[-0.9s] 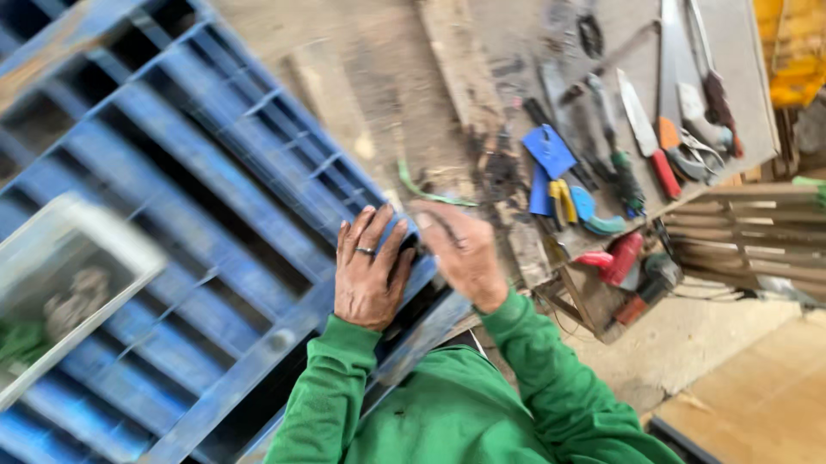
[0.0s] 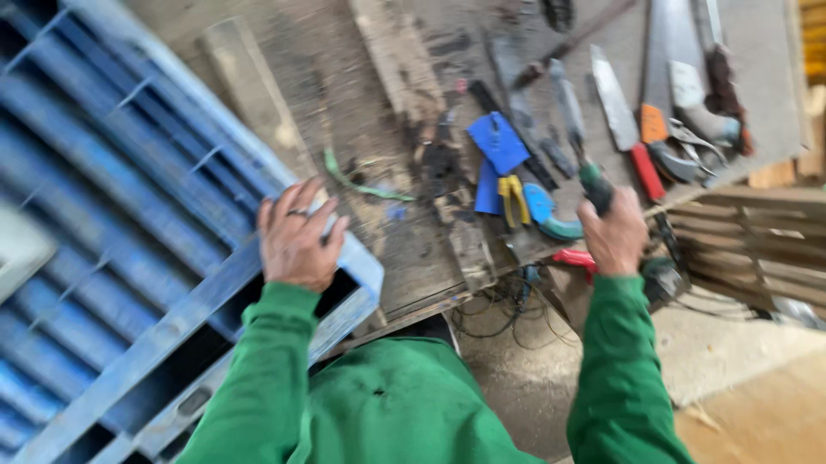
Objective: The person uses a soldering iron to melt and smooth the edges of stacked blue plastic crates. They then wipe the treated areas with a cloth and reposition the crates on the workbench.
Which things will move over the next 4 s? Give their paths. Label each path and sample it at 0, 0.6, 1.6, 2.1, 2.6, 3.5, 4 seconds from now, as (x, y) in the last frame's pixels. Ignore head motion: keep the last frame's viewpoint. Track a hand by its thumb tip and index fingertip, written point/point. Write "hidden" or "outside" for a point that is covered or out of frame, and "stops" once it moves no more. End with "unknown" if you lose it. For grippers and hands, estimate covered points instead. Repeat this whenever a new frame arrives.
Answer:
soldering iron with green and black handle: (582, 152) (344, 348) (178, 390) (184, 379) (199, 365) (203, 369) (212, 372)
left hand: (343, 226)/(333, 207) (27, 327)/(12, 314) (128, 280)/(112, 224) (145, 267)/(127, 212) (147, 253)/(124, 203) (150, 268)/(134, 218) (158, 266)/(138, 216)
right hand: (590, 201)/(610, 198) (388, 393)/(394, 363) (253, 408)/(241, 357) (254, 401)/(246, 351) (267, 384)/(261, 331) (279, 383)/(267, 335) (279, 392)/(270, 349)

